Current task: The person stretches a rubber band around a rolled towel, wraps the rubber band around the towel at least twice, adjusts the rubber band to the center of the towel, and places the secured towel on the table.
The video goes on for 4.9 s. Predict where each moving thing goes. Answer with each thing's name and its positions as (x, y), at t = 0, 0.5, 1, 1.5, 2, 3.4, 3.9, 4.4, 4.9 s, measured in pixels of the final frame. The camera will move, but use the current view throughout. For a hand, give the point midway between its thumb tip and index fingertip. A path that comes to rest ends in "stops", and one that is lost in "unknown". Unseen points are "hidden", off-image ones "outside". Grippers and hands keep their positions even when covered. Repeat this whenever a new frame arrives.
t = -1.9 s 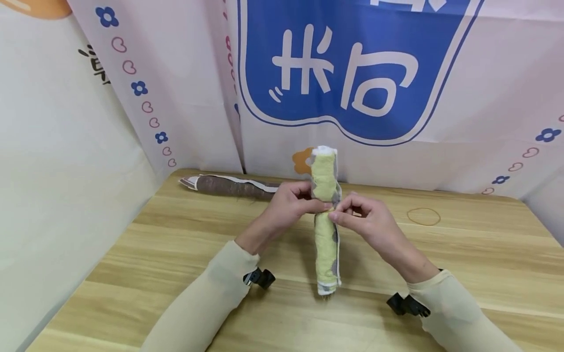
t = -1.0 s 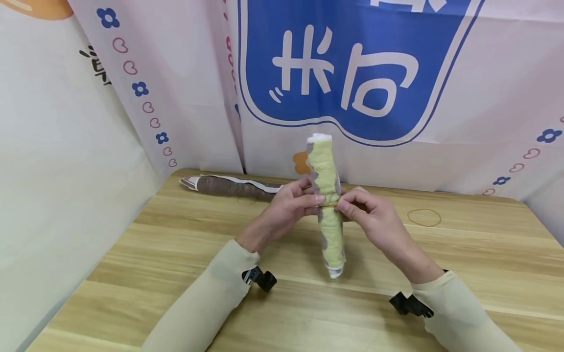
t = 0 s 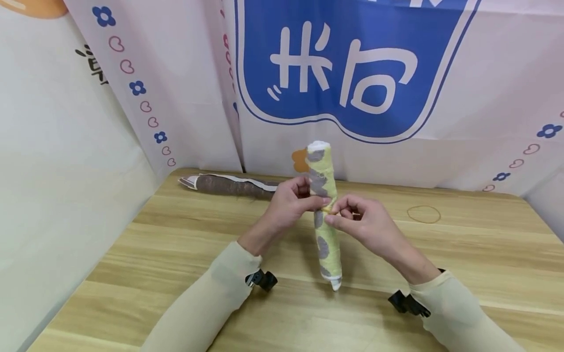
yellow rolled towel with gray patches: (325, 216) (324, 216) (327, 211) (323, 194) (330, 189) (351, 178) (367, 178) (387, 176) (401, 177)
tan rubber band: (327, 211) (326, 210) (328, 205) (330, 198) (334, 195) (354, 181) (368, 179) (389, 177) (404, 179)
left hand: (319, 194) (317, 196) (316, 189) (312, 182) (314, 183) (300, 183) (280, 178) (265, 174) (263, 175)
right hand: (322, 218) (322, 215) (326, 202) (323, 204) (330, 201) (350, 188) (363, 185) (385, 183) (398, 184)

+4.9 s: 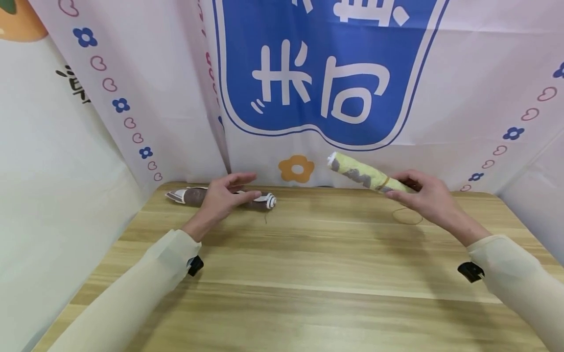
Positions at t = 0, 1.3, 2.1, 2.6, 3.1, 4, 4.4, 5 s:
yellow rolled towel with gray patches: (382, 182) (398, 181) (410, 186) (416, 189) (418, 194) stops
tan rubber band: (384, 184) (402, 181) (411, 186) (417, 189) (417, 194) stops
left hand: (250, 185) (244, 191) (249, 198) (252, 199) stops
right hand: (379, 188) (397, 184) (407, 188) (412, 189) (411, 192) (410, 189) (407, 192) (410, 211)

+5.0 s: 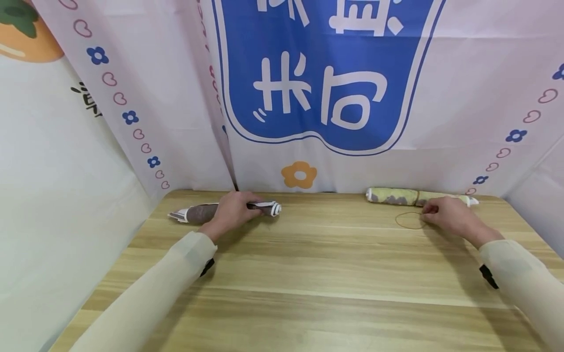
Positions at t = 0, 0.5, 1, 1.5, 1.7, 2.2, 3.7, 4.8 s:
brown rolled towel with white trim: (226, 211) (227, 214) (227, 218) (227, 217) (230, 217) (237, 219) (270, 231) (283, 236)
tan rubber band: (411, 220) (411, 220) (411, 220) (417, 215) (416, 214) (405, 210) hidden (335, 217)
left hand: (256, 207) (258, 211) (259, 218) (259, 214) (261, 213) (267, 211) (303, 222) (319, 225)
right hand: (413, 215) (417, 218) (414, 212) (415, 207) (410, 201) (394, 197) (349, 202) (332, 214)

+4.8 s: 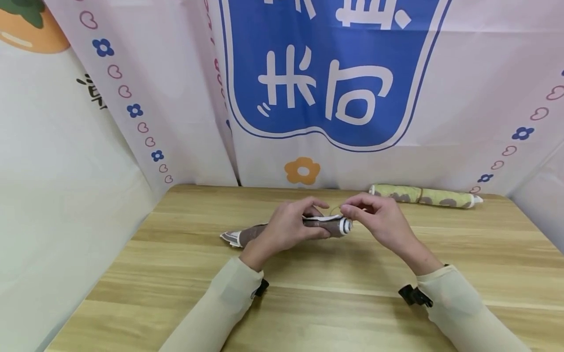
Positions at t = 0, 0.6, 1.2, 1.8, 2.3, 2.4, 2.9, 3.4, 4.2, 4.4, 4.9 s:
tan rubber band: (338, 212) (337, 219) (334, 225) (326, 215) (319, 213) (318, 212) (326, 210) (327, 209) (318, 204) (317, 205) (324, 207)
left hand: (322, 221) (322, 224) (321, 220) (308, 205) (306, 202) (305, 202) (312, 203) (310, 207) (303, 202) stops
right hand: (335, 209) (331, 213) (327, 217) (323, 220) (316, 226) (315, 226) (321, 212) (321, 210) (324, 219) (325, 219) (330, 218)

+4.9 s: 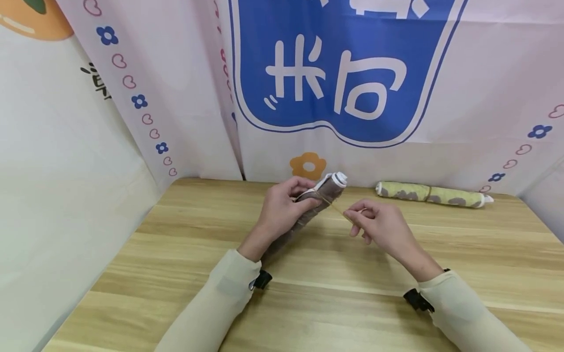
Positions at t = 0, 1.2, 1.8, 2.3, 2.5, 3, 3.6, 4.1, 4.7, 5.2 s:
tan rubber band: (331, 203) (330, 209) (324, 205) (330, 198) (327, 199) (325, 198) (336, 210) (339, 217) (350, 221) (342, 224)
left hand: (310, 195) (309, 196) (307, 196) (304, 189) (305, 187) (299, 180) (318, 202) (319, 210) (327, 225) (326, 223)
right hand: (337, 215) (328, 236) (331, 224) (336, 197) (334, 203) (333, 206) (337, 208) (336, 208) (332, 212) (326, 225)

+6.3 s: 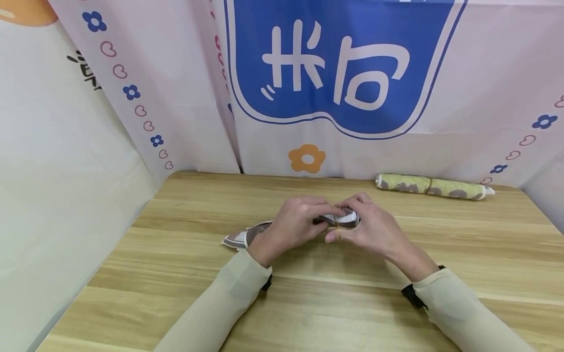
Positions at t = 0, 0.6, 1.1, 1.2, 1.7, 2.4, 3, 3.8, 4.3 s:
brown rolled towel with white trim: (293, 226) (295, 222) (309, 227) (310, 228) (309, 229) (310, 231) (308, 224) (296, 216) (297, 220)
tan rubber band: (337, 224) (336, 215) (335, 208) (336, 208) (333, 201) (332, 198) (335, 193) (319, 184) (321, 189)
left hand: (329, 217) (323, 203) (322, 192) (322, 192) (318, 189) (319, 189) (315, 183) (293, 173) (296, 178)
right hand: (323, 222) (330, 214) (328, 212) (330, 214) (333, 211) (330, 211) (336, 214) stops

